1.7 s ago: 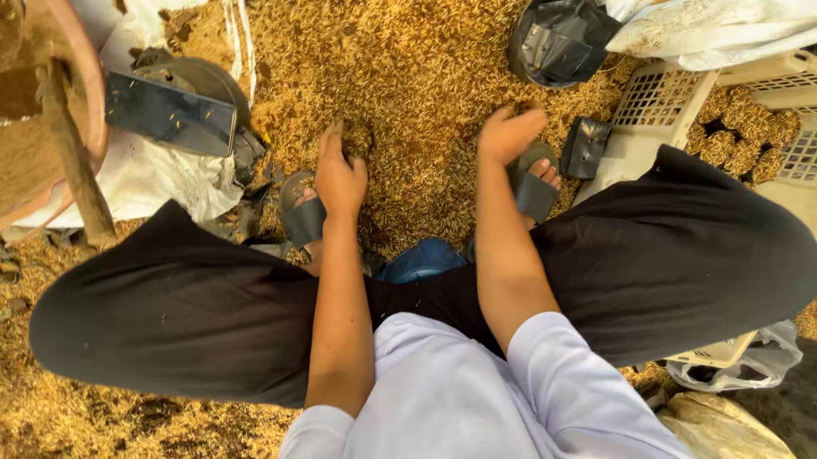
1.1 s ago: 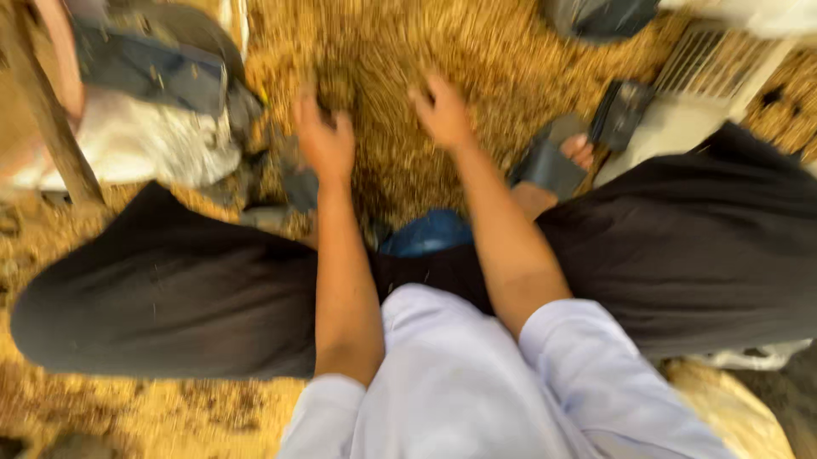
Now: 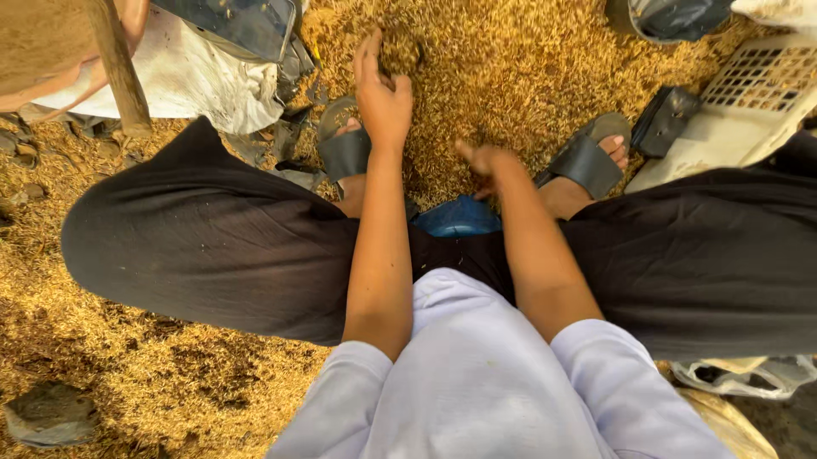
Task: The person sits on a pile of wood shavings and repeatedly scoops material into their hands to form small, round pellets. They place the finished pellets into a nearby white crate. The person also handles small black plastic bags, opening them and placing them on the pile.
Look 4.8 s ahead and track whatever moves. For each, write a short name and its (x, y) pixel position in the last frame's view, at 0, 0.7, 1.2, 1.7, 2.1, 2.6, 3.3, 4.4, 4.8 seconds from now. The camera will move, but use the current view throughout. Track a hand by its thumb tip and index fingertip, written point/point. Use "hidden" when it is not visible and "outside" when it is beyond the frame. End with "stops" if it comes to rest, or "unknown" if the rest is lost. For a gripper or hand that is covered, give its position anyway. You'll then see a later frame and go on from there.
small black plastic planting bag: (401, 57) (385, 60) (464, 73) (466, 81) (452, 78) (460, 73) (454, 80) (445, 75) (448, 83)
left hand: (396, 72)/(374, 24) (383, 83)/(361, 36) (448, 100)/(449, 51) (447, 93)/(449, 56) (441, 93)/(446, 58) (465, 79)/(450, 37) (443, 80)/(424, 69) (430, 54)/(430, 53) (439, 86)/(435, 102)
right hand: (450, 132)/(481, 142) (431, 55)/(460, 10) (479, 117)/(475, 97) (477, 67)/(473, 65) (460, 107)/(442, 73) (483, 114)/(492, 86) (490, 72)/(502, 45) (456, 126)/(441, 78) (468, 124)/(441, 95)

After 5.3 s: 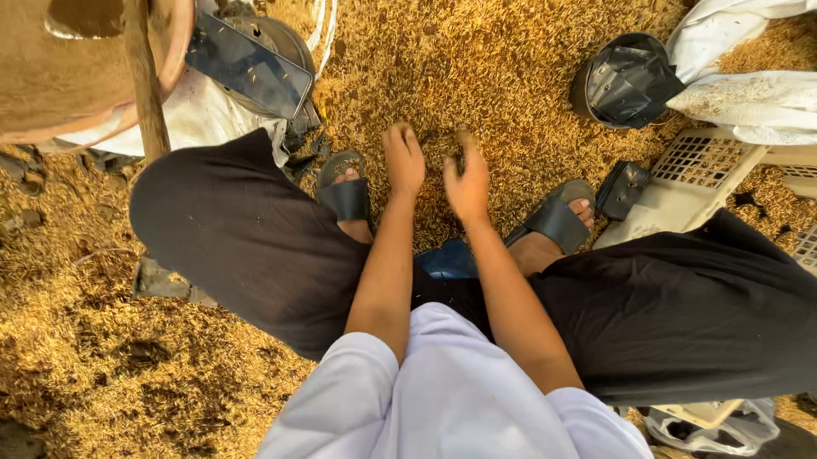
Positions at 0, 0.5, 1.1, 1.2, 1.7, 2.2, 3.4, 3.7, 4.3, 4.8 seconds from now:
left hand: (412, 121)/(414, 122) (429, 124)/(426, 127) (448, 125)/(448, 120) (447, 126)/(448, 121) (434, 119)/(419, 143) (433, 139)/(425, 145) (431, 120)/(431, 117) stops
right hand: (446, 158)/(457, 130) (443, 150)/(458, 134) (431, 193)/(447, 142) (433, 194)/(447, 143) (437, 184)/(438, 142) (431, 189)/(427, 148) (458, 136)/(450, 133) (430, 179)/(443, 139) (428, 192)/(434, 137) (445, 156)/(445, 140)

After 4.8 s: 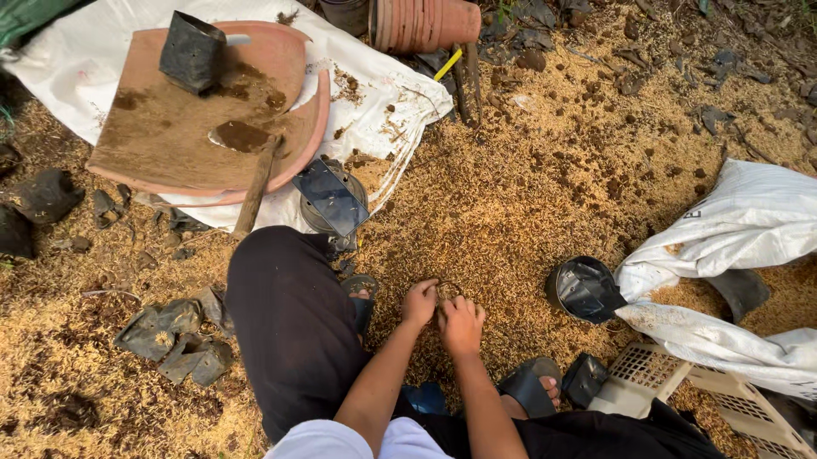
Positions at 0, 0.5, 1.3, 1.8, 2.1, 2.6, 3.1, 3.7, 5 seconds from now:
left hand: (436, 282)/(438, 275) (449, 291)/(445, 280) (437, 281)/(437, 278) (443, 280)/(437, 277) (440, 274)/(433, 275) (440, 275)/(438, 274) (446, 275)/(435, 284) (448, 286)/(432, 290) (448, 301)/(443, 285)
right hand: (441, 310)/(444, 297) (434, 357)/(457, 345) (457, 293)/(464, 281) (454, 304)/(465, 286) (439, 308)/(452, 282) (439, 312)/(450, 284) (437, 320)/(450, 287) (437, 329)/(445, 294) (443, 346)/(443, 331)

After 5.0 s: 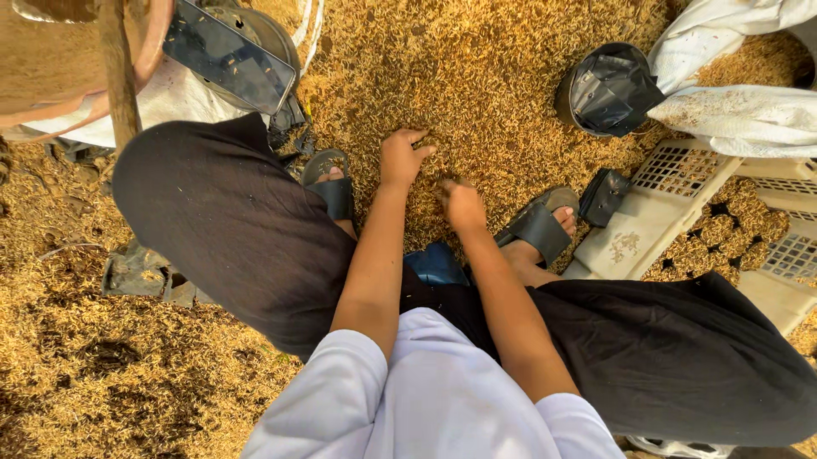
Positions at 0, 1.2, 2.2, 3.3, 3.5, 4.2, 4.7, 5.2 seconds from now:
small black plastic planting bag: (429, 152) (431, 146) (413, 148) (422, 153) (419, 156) (410, 157) (408, 146) (416, 144)
left hand: (437, 147)/(427, 128) (440, 128)/(440, 126) (409, 127)/(401, 135) (415, 146)/(408, 154) (410, 141)/(404, 149) (390, 158)/(364, 130) (401, 148)/(395, 137) (394, 142)/(391, 113)
right hand: (443, 196)/(439, 180) (408, 198)/(426, 149) (413, 198)/(423, 150) (425, 181)/(418, 148) (424, 189)/(416, 151) (433, 194)/(455, 179) (397, 193)/(400, 181) (430, 157)/(438, 136)

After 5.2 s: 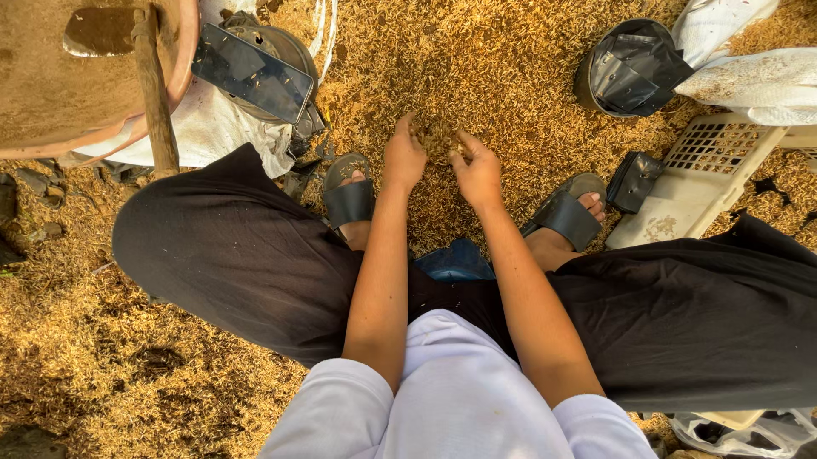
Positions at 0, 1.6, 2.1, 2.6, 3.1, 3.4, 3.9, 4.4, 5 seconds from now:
left hand: (415, 140)/(409, 112) (415, 154)/(396, 129) (423, 166)/(410, 144) (440, 141)/(440, 127) (415, 122)/(414, 112) (417, 142)/(417, 138) (433, 138)/(422, 149) (428, 139)/(423, 143) (418, 139)/(417, 139)
right hand: (452, 152)/(459, 131) (676, 67)/(661, 33) (431, 179)/(450, 165) (452, 146)/(450, 142) (439, 160)/(454, 117) (435, 161)/(418, 138) (479, 157)/(483, 138) (432, 183)/(438, 132) (434, 186)/(424, 151)

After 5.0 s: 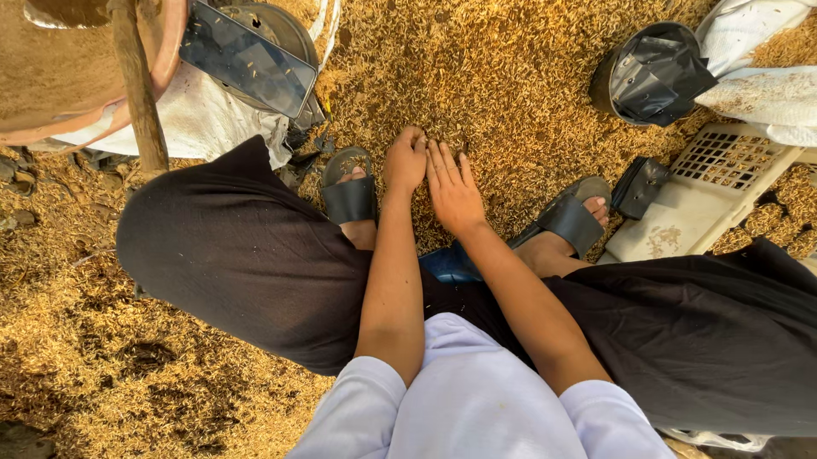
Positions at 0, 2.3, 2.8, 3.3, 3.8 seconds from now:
small black plastic planting bag: (433, 148) hidden (706, 392) (690, 386) (689, 384)
left hand: (423, 136)/(422, 136) (392, 48)/(411, 55) (401, 74)/(404, 76) (420, 105)/(416, 102) (433, 88)/(427, 70)

